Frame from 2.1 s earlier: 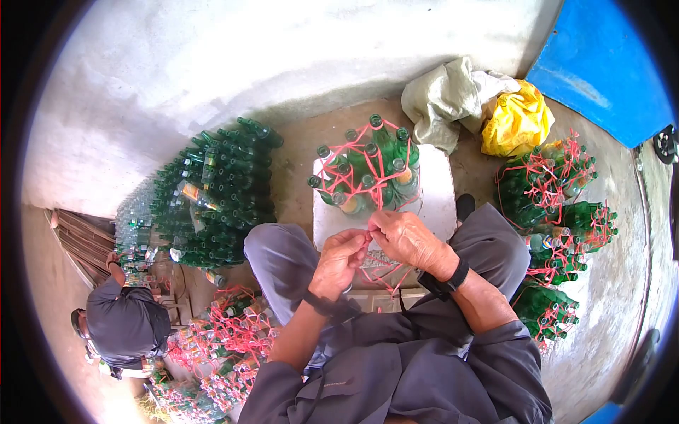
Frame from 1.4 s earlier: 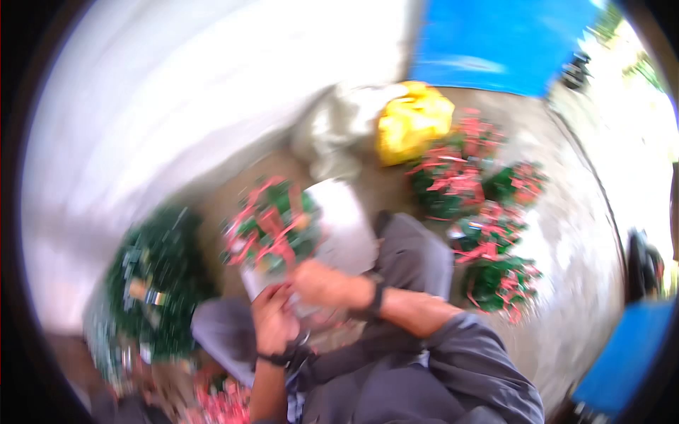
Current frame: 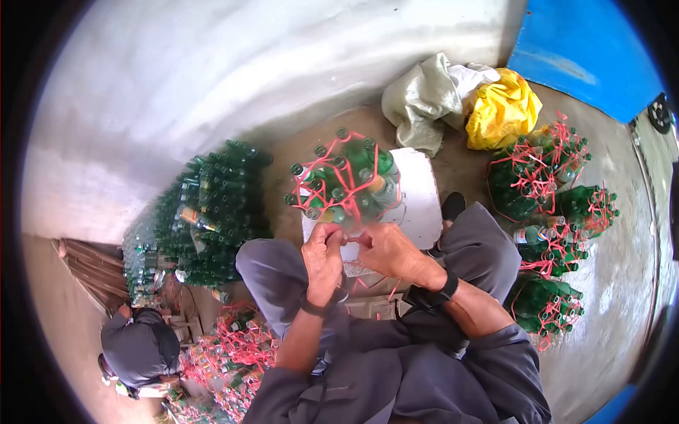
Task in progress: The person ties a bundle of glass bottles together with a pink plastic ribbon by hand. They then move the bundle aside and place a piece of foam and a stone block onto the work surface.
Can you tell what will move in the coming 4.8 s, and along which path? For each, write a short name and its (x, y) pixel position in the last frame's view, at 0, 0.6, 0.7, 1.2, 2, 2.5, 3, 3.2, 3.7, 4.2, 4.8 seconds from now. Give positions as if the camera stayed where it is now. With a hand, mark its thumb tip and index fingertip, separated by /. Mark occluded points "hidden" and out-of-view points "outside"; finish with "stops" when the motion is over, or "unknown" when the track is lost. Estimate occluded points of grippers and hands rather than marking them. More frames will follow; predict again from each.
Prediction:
pink plastic ribbon: (351, 220) (354, 226) (355, 227) (355, 230) (354, 232) (359, 211) (361, 202) (366, 192) (367, 189) (369, 189) (359, 170)
left hand: (337, 232)/(341, 232) (338, 230)/(342, 227) (341, 237)/(344, 233) (343, 239)/(346, 236) (330, 224)/(329, 227) (364, 234)/(371, 221) (373, 243)/(380, 239) (364, 235)/(365, 221) (355, 190)/(346, 153) (353, 188)/(353, 159) (353, 194)/(337, 153)
right hand: (364, 244)/(366, 243) (366, 257)/(366, 249) (361, 258)/(363, 248) (347, 258)/(355, 259) (355, 258)/(366, 255) (366, 223)/(375, 236) (359, 199)/(359, 208) (371, 187)/(368, 195) (372, 191)/(371, 199) (373, 196)/(375, 200) (360, 161)/(368, 162)

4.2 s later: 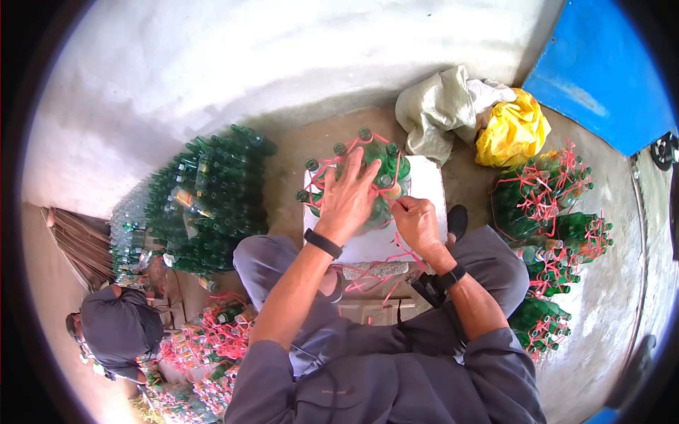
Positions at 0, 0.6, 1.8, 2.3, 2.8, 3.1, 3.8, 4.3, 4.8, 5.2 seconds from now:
pink plastic ribbon: (387, 195) (381, 175) (394, 172) (393, 174) (390, 170) (380, 172) (378, 171) (375, 166) (374, 169) (393, 171)
left hand: (371, 193)/(376, 163) (370, 198)/(361, 154) (378, 172)/(389, 166) (380, 172)/(382, 170) (377, 171)/(370, 167) (360, 173)/(357, 167) (355, 168)/(353, 162) (349, 157)/(355, 154) (346, 160)/(357, 155) (390, 194)/(394, 169)
right hand: (392, 203)/(392, 207) (383, 166)/(391, 168) (393, 169)/(396, 180) (393, 175)/(396, 183) (400, 173)/(410, 178) (392, 172)/(406, 173) (392, 176)/(406, 172) (391, 172)/(403, 172) (394, 170)/(395, 173) (398, 175)/(406, 180)

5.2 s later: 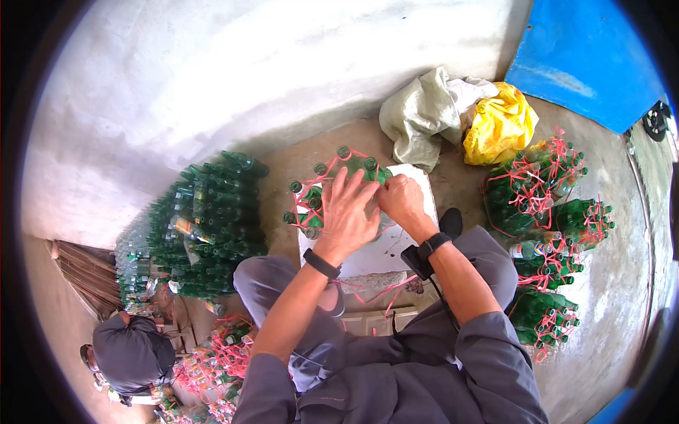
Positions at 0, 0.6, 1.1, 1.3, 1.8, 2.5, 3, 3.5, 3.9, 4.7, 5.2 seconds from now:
bundle of green glass bottles: (344, 198) (339, 197) (329, 194) (328, 193) (323, 196) (337, 200) (335, 201) (325, 201) (330, 202) (340, 201) (341, 199)
pink plastic ribbon: (376, 184) (383, 182) (367, 166) (358, 161) (370, 160) (360, 186) (358, 222) (365, 221) (367, 218) (371, 215) (357, 212)
left hand: (372, 208)/(373, 183) (373, 200)/(374, 186) (371, 200)/(372, 188) (369, 200)/(370, 189) (369, 203)/(368, 187) (330, 230)/(275, 211) (293, 199)/(282, 171) (347, 238)/(350, 222) (349, 234)/(356, 220) (360, 221)/(367, 219) (331, 213)/(336, 205)
right hand: (381, 188)/(389, 192) (393, 180)/(408, 189) (380, 168)/(382, 166) (364, 155)/(370, 153) (371, 154)/(378, 163) (376, 157)/(386, 169) (376, 220)/(376, 221) (379, 225)/(383, 225) (378, 214)/(380, 213) (370, 215)/(380, 220) (371, 213)/(374, 219)

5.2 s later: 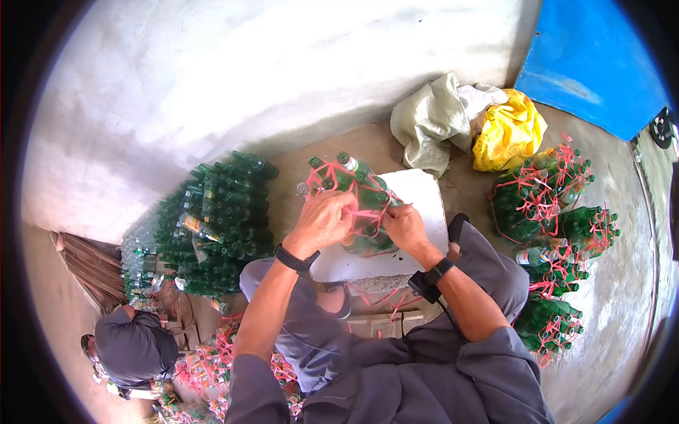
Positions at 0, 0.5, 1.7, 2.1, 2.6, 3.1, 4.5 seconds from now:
bundle of green glass bottles: (352, 201) (352, 202) (349, 200) (346, 203) (337, 201) (332, 198) (344, 207)
pink plastic ribbon: (368, 214) (362, 211) (382, 214) (394, 209) (386, 208) (369, 191) (368, 225)
left hand: (343, 214)/(348, 207) (338, 199)/(340, 195) (379, 229)/(369, 194) (376, 231)/(365, 192) (374, 228)/(355, 191) (373, 228)/(353, 193) (357, 249)/(355, 218)
right hand: (382, 216)/(385, 222) (382, 217)/(384, 222) (391, 216)/(397, 223) (401, 211)/(408, 215) (398, 207)/(408, 212) (375, 186)/(380, 186) (376, 225)/(377, 225)

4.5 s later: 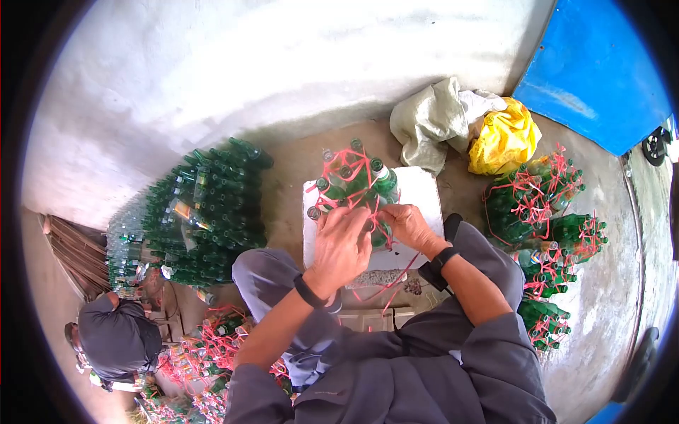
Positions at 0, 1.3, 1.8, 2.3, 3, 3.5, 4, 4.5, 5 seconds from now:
pink plastic ribbon: (375, 215) (371, 214) (368, 216) (369, 215) (368, 210) (375, 218) (381, 238) (380, 238) (382, 232)
left hand: (364, 238)/(366, 206) (367, 228)/(361, 190) (357, 216)/(366, 179) (363, 211)/(375, 181) (367, 198)/(368, 192) (388, 243)/(393, 234) (404, 283)/(406, 267) (415, 274)/(417, 259) (406, 264)/(412, 257)
right hand: (380, 217)/(380, 217) (370, 211)/(380, 220) (363, 211)/(385, 218) (365, 213)/(382, 221) (376, 211)/(387, 217) (374, 218)/(379, 232) (376, 215)/(379, 229) (377, 218)/(377, 233) (377, 218)/(393, 234)

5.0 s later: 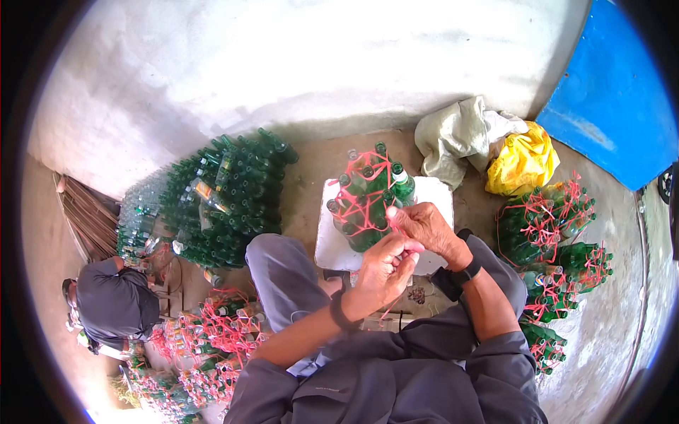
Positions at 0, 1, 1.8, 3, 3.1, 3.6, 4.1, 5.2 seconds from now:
bundle of green glass bottles: (371, 198) (371, 198) (374, 195) (360, 204) (359, 205) (363, 197) (368, 199) (360, 199)
pink plastic ribbon: (395, 227) (395, 227) (399, 223) (402, 223) (401, 223) (404, 216) (399, 224) (394, 219)
left hand: (414, 259)/(419, 253) (426, 283)/(432, 268) (389, 224)/(391, 214) (384, 216)/(382, 214) (385, 215)/(382, 214) (385, 211)/(383, 212) (390, 211)/(385, 212) (389, 216)/(387, 216)
right hand: (391, 214)/(405, 232) (404, 230)/(412, 237) (403, 223)/(408, 227) (399, 216)/(399, 221) (400, 215)/(399, 221) (411, 227)/(416, 231) (408, 223)/(409, 188) (402, 219)/(404, 219)

